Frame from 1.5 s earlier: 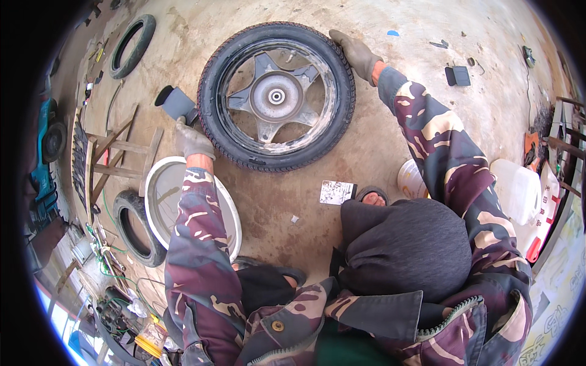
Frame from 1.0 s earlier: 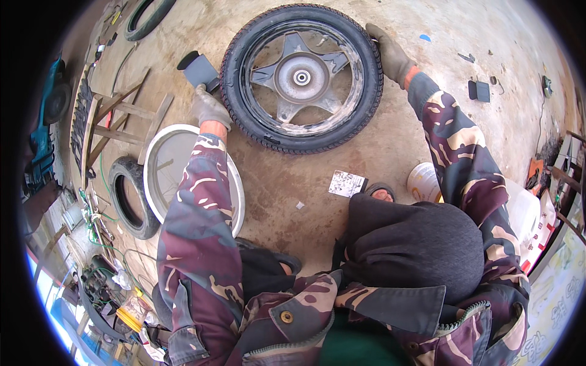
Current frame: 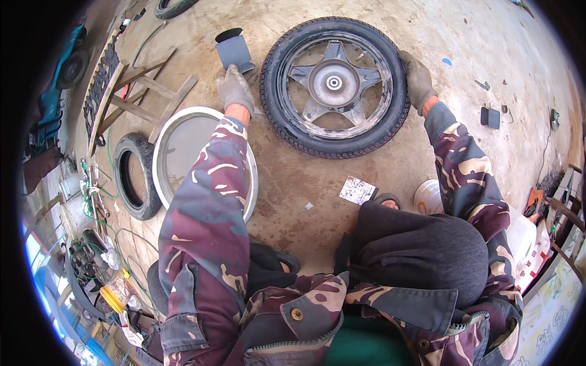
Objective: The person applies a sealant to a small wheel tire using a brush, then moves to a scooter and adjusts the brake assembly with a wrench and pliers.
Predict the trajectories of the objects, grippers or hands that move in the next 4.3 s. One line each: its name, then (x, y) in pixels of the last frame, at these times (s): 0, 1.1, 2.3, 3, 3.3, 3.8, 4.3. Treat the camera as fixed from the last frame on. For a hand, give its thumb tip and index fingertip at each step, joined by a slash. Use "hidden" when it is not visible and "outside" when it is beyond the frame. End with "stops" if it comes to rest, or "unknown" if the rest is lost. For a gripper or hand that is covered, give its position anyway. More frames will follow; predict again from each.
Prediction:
small spoked wheel with black tire: (334, 86) (336, 85) (326, 83) (326, 82) (326, 83) (288, 58) (296, 132)
dark gray plastic scoop: (234, 51) (213, 59) (214, 66) (223, 77) (213, 79) (174, 95) (152, 132)
left hand: (232, 65)/(234, 65) (208, 76)/(211, 74) (207, 81)/(212, 80) (216, 88)/(224, 90) (208, 93)/(214, 92) (163, 108)/(170, 105) (142, 144)/(147, 141)
right hand: (406, 57)/(397, 53) (402, 56)/(394, 64) (394, 56)/(382, 69) (392, 50)/(380, 56) (383, 53)/(369, 58) (285, 36)/(315, 4) (338, 181)/(312, 144)

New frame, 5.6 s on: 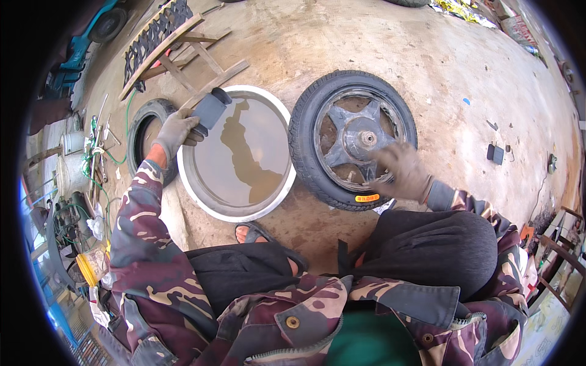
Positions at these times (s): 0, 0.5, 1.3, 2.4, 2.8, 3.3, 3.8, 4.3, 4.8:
small spoked wheel with black tire: (353, 140) (356, 141) (365, 154) (249, 127) (252, 127) (252, 126) (245, 129) stops
dark gray plastic scoop: (210, 109) (170, 157) (169, 136) (153, 138) (164, 138) (201, 156) (222, 159) (216, 164) (205, 168)
left hand: (197, 117)/(200, 118) (161, 166)/(164, 164) (160, 147)/(163, 144) (146, 148)/(148, 143) (155, 150)/(158, 144) (188, 158)/(192, 153) (210, 159)/(211, 156) (202, 157)/(203, 157) (192, 162)/(191, 161)
right hand: (377, 185)/(372, 152) (371, 89)/(370, 68) (397, 126)/(389, 103) (241, 76)/(245, 85) (244, 77)/(251, 88) (247, 75)/(249, 84) (228, 89)/(249, 92) (231, 89)/(253, 92) (225, 93)/(253, 94)

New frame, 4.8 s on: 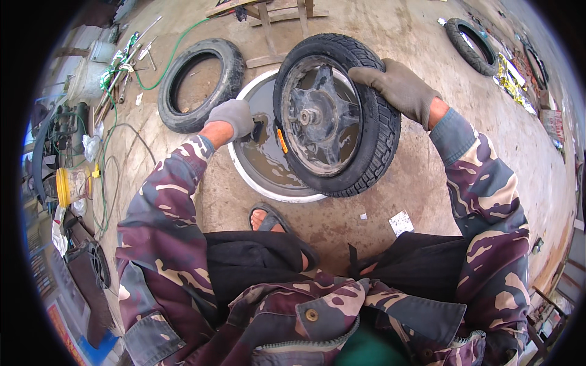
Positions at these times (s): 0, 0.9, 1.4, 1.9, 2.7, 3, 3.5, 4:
dark gray plastic scoop: (253, 131) (245, 130) (260, 122) (261, 144) (270, 157) (266, 161) (268, 165) (272, 163)
left hand: (244, 119)/(240, 118) (239, 118)/(234, 118) (246, 112)/(247, 114) (250, 133)/(259, 126) (259, 141)/(289, 113) (256, 145)/(285, 121) (254, 147)/(286, 123) (261, 147)/(293, 122)

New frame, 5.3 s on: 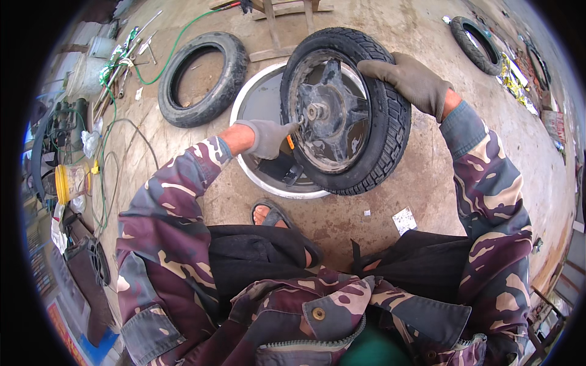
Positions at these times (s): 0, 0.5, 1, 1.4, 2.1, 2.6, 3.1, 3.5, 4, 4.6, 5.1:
small spoked wheel with black tire: (344, 112) (344, 111) (343, 109) (344, 106) (268, 65) outside hidden hidden hidden hidden hidden
dark gray plastic scoop: (279, 167) (274, 155) (271, 144) (225, 118) (207, 151) (207, 151) (207, 151) (207, 151) hidden hidden hidden
left hand: (269, 150)/(298, 123) (264, 139)/(297, 121) (269, 134)/(297, 117) (206, 116)/(217, 101) (205, 259)/(198, 241) outside/(199, 365) outside (112, 301)/(119, 294) (37, 206)/(43, 206) unknown
right hand: (363, 69)/(365, 78) (365, 65)/(359, 73) (363, 66)/(368, 81) (365, 66)/(366, 79) (311, 100)/(327, 106) (434, 138)/(442, 110) (514, 347)/(536, 299) outside (55, 269)/(124, 298) (127, 3)/(171, 4) unknown

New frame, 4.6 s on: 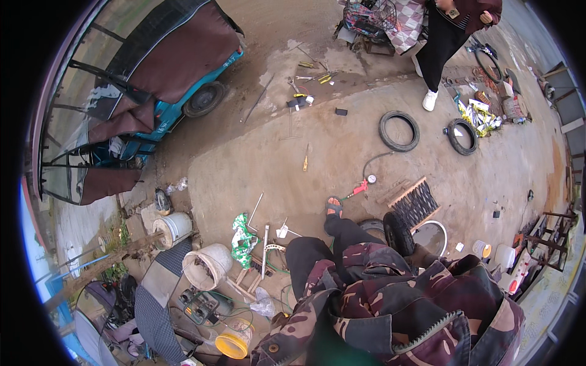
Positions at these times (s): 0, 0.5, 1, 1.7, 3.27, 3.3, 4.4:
small spoked wheel with black tire: (398, 235) (374, 202) (355, 187) (369, 93) (370, 100) stops
round metal drum brake plate with lever: hidden hidden hidden hidden (354, 64) (353, 63) (341, 50)
left hand: (271, 304)/(270, 302) (239, 251)/(240, 251) (193, 175)/(194, 176) (274, 70)/(274, 71) (331, 62)/(332, 57) (337, 61)/(337, 55) (333, 42)/(346, 50)
right hand: (401, 261)/(407, 250) (371, 226)/(378, 217) (349, 200)/(358, 200) (370, 99)/(376, 94) (356, 55)/(355, 52) (355, 56)/(354, 52) (339, 61)/(348, 51)

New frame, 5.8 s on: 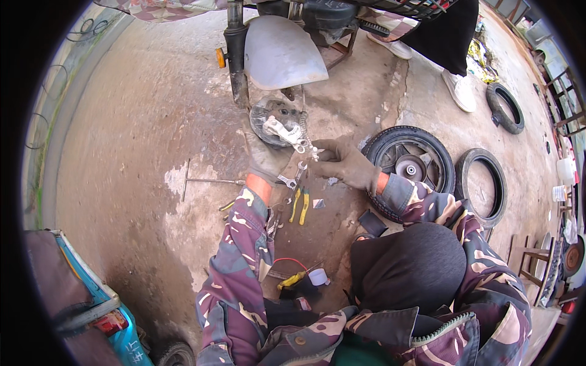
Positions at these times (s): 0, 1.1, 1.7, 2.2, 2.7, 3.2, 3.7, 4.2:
round metal drum brake plate with lever: (277, 122) (278, 122) (279, 123) (278, 122) (279, 123) (280, 125) (299, 132) (319, 126)
left hand: (239, 115)/(273, 104) (239, 113)/(277, 103) (240, 113)/(276, 103) (240, 117)/(272, 105) (243, 118)/(278, 106) (244, 119)/(283, 106) (270, 122)/(285, 127) (334, 129)/(333, 133)
right hand: (314, 170)/(313, 146) (304, 161)/(307, 106) (297, 155)/(301, 108) (309, 145)/(309, 130) (322, 143)/(312, 156) (325, 150)/(318, 157) (335, 149)/(328, 156) (334, 149)/(332, 158)

